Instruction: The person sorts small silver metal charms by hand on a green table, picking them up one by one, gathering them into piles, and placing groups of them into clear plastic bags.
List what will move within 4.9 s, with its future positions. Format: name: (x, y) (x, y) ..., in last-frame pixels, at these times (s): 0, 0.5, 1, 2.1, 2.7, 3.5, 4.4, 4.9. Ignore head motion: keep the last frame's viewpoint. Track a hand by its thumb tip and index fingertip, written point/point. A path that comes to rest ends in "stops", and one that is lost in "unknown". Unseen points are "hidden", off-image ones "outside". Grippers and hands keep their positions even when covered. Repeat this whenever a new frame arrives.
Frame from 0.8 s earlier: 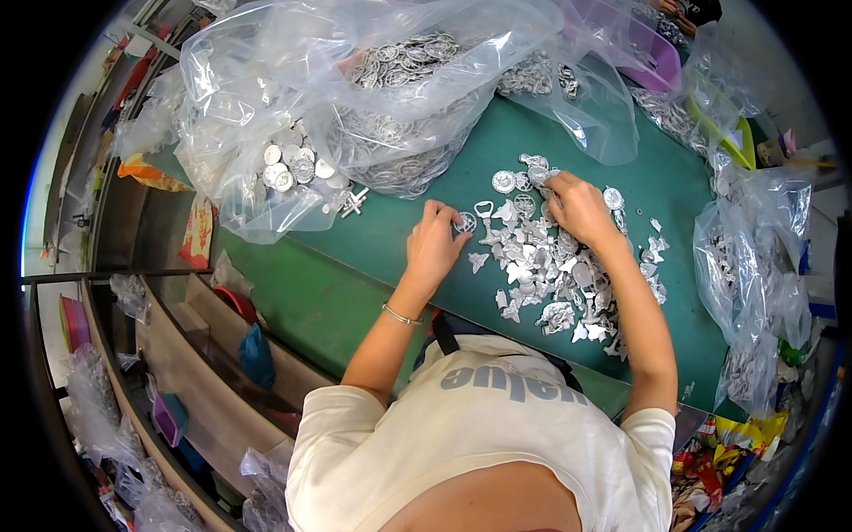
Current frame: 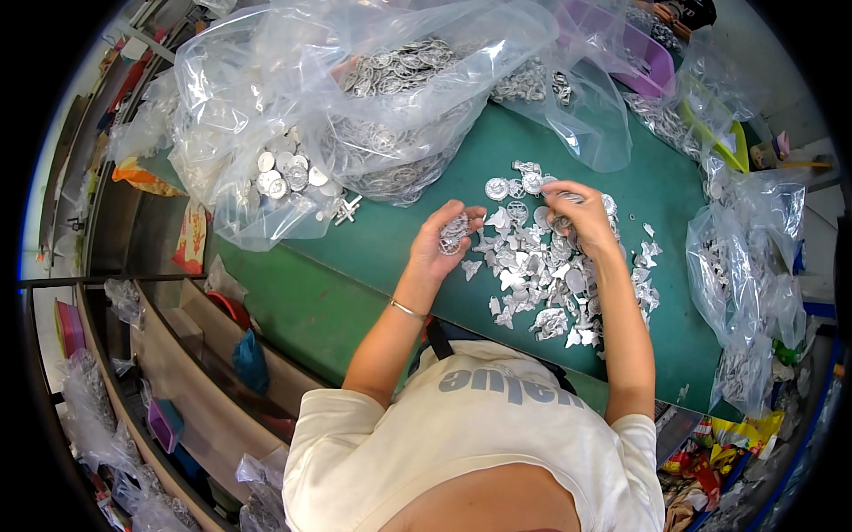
handful of silver openwork charms: (453, 234) (520, 247) (523, 255) hidden hidden hidden hidden hidden
round silver medallion: (497, 189) (497, 189) (497, 189) (497, 189) (497, 189) (481, 207) stops
left hand: (457, 204)/(464, 206) (492, 216)/(525, 221) (520, 222)/(533, 209) (368, 48)/(378, 49) (504, 212)/(519, 204) (482, 208)/(485, 194) (521, 263)/(534, 241) (513, 249)/(521, 243)
right hand: (548, 198)/(543, 192) (553, 202)/(527, 212) (537, 241)/(538, 217) (535, 261)/(525, 256) (545, 225)/(544, 213) (520, 231)/(513, 199) (617, 241)/(600, 243) (590, 291)/(591, 280)

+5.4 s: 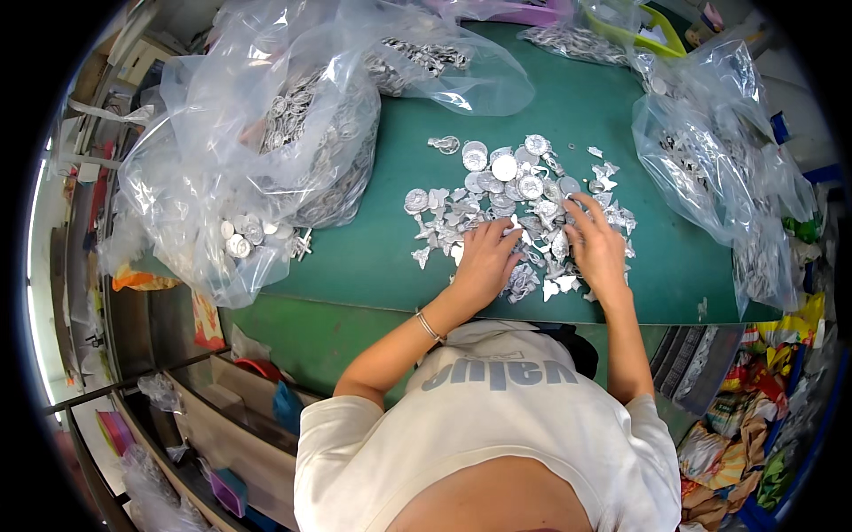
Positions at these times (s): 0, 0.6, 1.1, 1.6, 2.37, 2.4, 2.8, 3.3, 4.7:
small silver cross charm: hidden hidden hidden (407, 285) (304, 244) stops
left hand: (516, 256)/(520, 234) (512, 249)/(518, 235) (444, 237)/(444, 227) (421, 274)/(404, 255) (315, 252)/(304, 238) (311, 252)/(300, 237) (457, 244)/(461, 224) (458, 237)/(460, 219) (510, 205)/(520, 179)
right hand: (571, 227)/(569, 216) (586, 228)/(584, 217) (548, 233)/(547, 220) (461, 458)/(437, 453) (453, 494)/(444, 480) (462, 483)/(449, 474) (564, 304)/(555, 284) (501, 222)/(499, 207) (558, 241)/(534, 215)

